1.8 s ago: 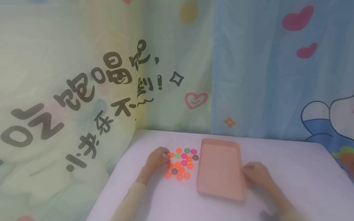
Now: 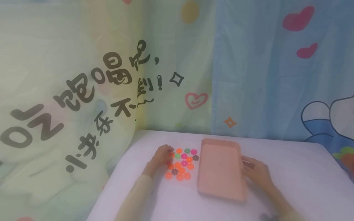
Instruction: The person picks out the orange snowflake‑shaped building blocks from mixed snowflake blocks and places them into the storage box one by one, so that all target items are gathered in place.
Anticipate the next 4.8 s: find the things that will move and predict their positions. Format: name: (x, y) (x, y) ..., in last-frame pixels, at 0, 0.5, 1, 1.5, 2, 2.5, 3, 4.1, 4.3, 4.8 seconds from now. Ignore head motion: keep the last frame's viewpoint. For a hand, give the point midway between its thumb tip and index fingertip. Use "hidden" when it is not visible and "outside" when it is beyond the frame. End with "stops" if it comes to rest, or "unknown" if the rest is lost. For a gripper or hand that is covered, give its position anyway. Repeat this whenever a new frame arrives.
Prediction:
pink plastic tray: (222, 169) (224, 172) (225, 174) stops
orange snowflake block: (172, 155) (172, 155) (172, 155) (172, 155) (172, 155) (172, 155) (173, 154) (181, 149) (186, 146) (205, 140)
left hand: (178, 153) (178, 153) (178, 153) (178, 153) (177, 153) (178, 153) (177, 153) (186, 146) (192, 144) (208, 140)

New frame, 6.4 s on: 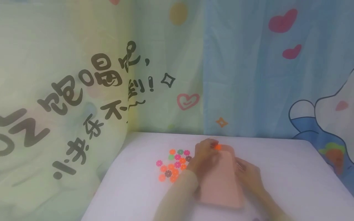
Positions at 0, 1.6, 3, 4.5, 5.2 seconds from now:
orange snowflake block: (218, 147) (222, 154) (227, 154) stops
left hand: (221, 144) (225, 150) (229, 150) (229, 143) (203, 127)

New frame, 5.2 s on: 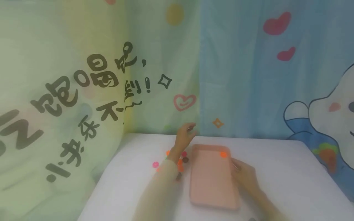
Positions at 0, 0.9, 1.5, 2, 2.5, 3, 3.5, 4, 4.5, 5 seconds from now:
orange snowflake block: (168, 153) (168, 153) (168, 153) (170, 152) (170, 151) (170, 150) (169, 149) (175, 141) (186, 136) (200, 134)
left hand: (200, 128) (175, 142) (174, 150) (175, 150) (175, 149) (176, 148) (175, 146) (181, 139) (191, 136) (204, 133)

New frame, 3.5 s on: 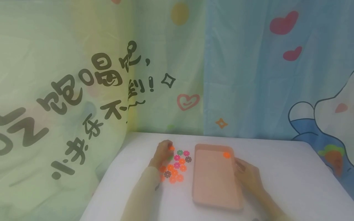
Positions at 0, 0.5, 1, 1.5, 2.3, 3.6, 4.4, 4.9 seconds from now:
orange snowflake block: (171, 149) (178, 141) (189, 136) (203, 134) (221, 142) (225, 155) (226, 159) (226, 161)
left hand: (178, 146) (184, 139) (194, 135) (208, 133) (227, 141) (229, 153) (229, 156) (230, 157)

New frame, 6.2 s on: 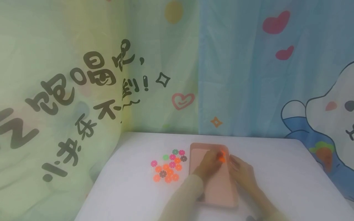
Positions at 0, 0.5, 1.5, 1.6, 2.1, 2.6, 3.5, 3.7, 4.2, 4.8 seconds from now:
left hand: (225, 154) (226, 152) (225, 145) (223, 142) (210, 135) (192, 140) (185, 158) (185, 159) (185, 158) (186, 156)

